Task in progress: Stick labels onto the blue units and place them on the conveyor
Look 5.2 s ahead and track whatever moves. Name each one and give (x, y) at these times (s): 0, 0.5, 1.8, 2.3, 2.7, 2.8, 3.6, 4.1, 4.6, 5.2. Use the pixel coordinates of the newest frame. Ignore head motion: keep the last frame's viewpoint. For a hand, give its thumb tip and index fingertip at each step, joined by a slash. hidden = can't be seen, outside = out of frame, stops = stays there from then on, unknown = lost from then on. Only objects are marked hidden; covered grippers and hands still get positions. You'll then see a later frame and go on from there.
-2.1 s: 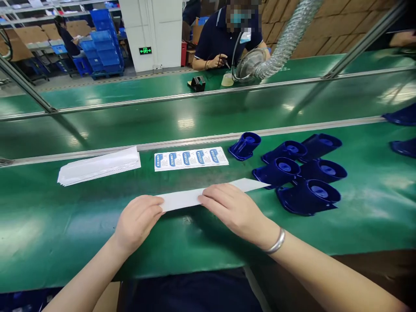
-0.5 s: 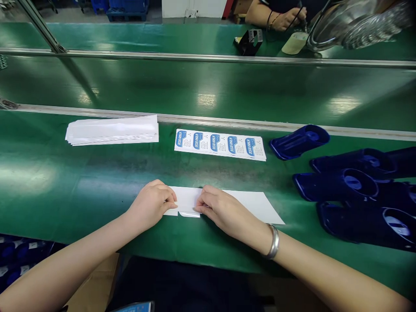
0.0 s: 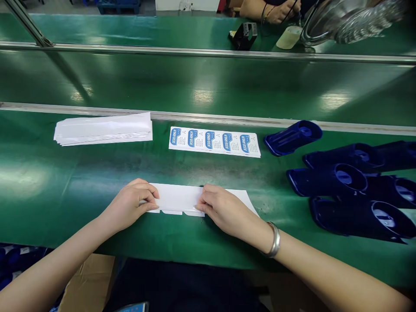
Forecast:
label backing sheet: (195, 200) (188, 193) (197, 190) (198, 184) (199, 181) (197, 180) (189, 186) (212, 208) (227, 179) (219, 158)
blue plastic unit: (293, 138) (293, 138) (293, 138) (293, 138) (293, 138) (293, 138) (293, 138) (293, 138) (293, 138) (313, 107)
blue and white label: hidden hidden hidden hidden hidden hidden hidden (164, 170) (259, 117) (410, 50)
blue and white label: hidden hidden hidden hidden hidden hidden hidden (187, 189) (200, 173) (216, 158)
left hand: (158, 203)/(152, 211) (155, 201)/(147, 208) (150, 198)/(145, 200) (150, 194)/(139, 199) (150, 190)/(142, 197) (151, 190)/(142, 195) (146, 207)/(151, 167) (170, 177)/(157, 139) (168, 177)/(158, 144) (163, 175)/(156, 145)
right hand: (199, 204)/(205, 213) (206, 203)/(211, 209) (226, 196)/(231, 200) (224, 190)/(232, 194) (227, 191)/(236, 196) (225, 188)/(236, 194) (231, 183)/(239, 188) (183, 164)/(182, 147) (235, 130)/(234, 121) (296, 106)/(409, 62)

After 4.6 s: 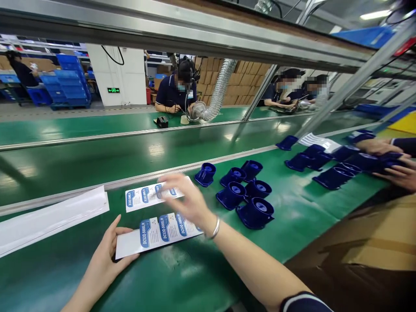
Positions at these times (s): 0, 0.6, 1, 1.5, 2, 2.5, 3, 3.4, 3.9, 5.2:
label backing sheet: (159, 231) (167, 217) stops
blue plastic unit: (205, 174) (203, 164) (142, 222) (145, 232) (147, 233) (150, 234) stops
blue and white label: (170, 184) (216, 141) (146, 235) (166, 238) (170, 234) stops
blue and white label: (150, 232) (155, 211) stops
left hand: (133, 247)/(119, 216) (129, 247)/(117, 218) (139, 217)/(150, 215) (133, 224)/(143, 218) (148, 232)/(144, 216) stops
right hand: (161, 194)/(159, 189) (197, 165)/(219, 144) (151, 276)/(150, 236) (165, 235)/(168, 228) (163, 234)/(173, 233) (158, 238)/(164, 235) stops

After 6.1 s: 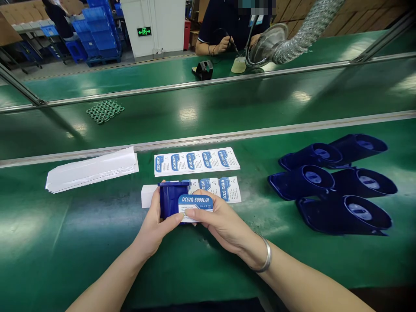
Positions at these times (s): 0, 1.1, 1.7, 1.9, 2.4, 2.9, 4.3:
blue plastic unit: (174, 201) (162, 195) (175, 211) (172, 215) (179, 203) (190, 214) (181, 217)
blue and white label: (196, 207) (183, 200) (186, 219) (183, 225) (175, 207) (188, 220) (178, 223)
left hand: (182, 210)/(169, 181) (168, 199)/(165, 183) (175, 222)/(170, 193) (171, 230)/(168, 193) (169, 193)/(191, 198) (182, 206)/(195, 205) (182, 211)/(182, 196)
right hand: (186, 212)/(191, 205) (197, 194)/(198, 190) (203, 201)/(218, 224) (199, 203)/(207, 220) (212, 182)/(200, 171) (201, 191)/(188, 180) (198, 216)/(189, 189)

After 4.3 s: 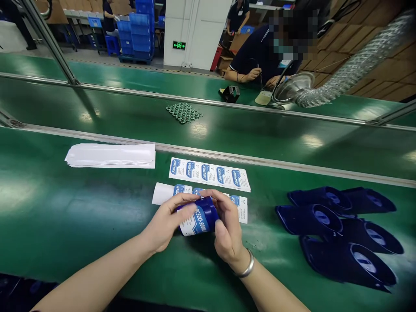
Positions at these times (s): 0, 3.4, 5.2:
right hand: (217, 220)/(213, 193) (181, 192)/(185, 178) unknown

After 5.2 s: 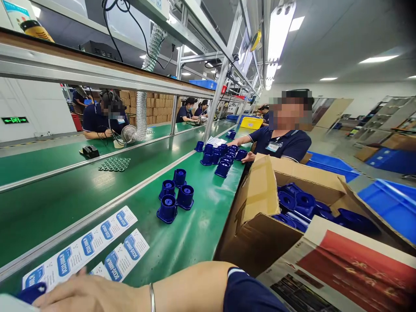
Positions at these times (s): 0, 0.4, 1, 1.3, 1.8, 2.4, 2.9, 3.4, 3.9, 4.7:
blue and white label: hidden (84, 286) (91, 284) (89, 309) (91, 310) outside outside outside stops

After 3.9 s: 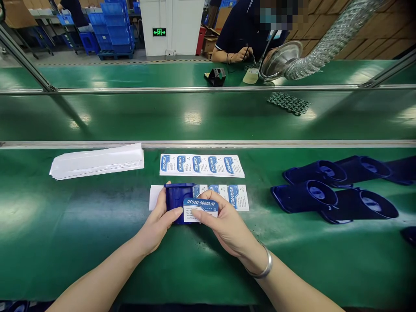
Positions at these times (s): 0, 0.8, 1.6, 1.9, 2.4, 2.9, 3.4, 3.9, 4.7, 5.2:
blue plastic unit: (178, 202) (178, 201) (178, 201) (177, 201) (177, 201) (173, 200) (171, 194) (181, 207) (197, 217) (197, 213)
blue and white label: (200, 210) (200, 209) (200, 209) (201, 210) (201, 208) (198, 203) (192, 206) (190, 217) (193, 224) (193, 216)
left hand: (181, 203)/(175, 181) (187, 214)/(174, 180) (188, 214)/(171, 181) (188, 213)/(171, 181) (187, 211)/(173, 183) (191, 216)/(171, 182) (180, 206)/(174, 185) (181, 217)/(179, 192) (182, 204)/(208, 217) (194, 215)/(195, 201)
right hand: (195, 209)/(201, 207) (195, 209)/(201, 206) (194, 209)/(199, 205) (195, 209)/(199, 204) (194, 209)/(197, 204) (198, 202)/(195, 195) (206, 202)/(213, 210) (207, 201)/(215, 221) (220, 193)/(198, 179) (210, 190)/(202, 179)

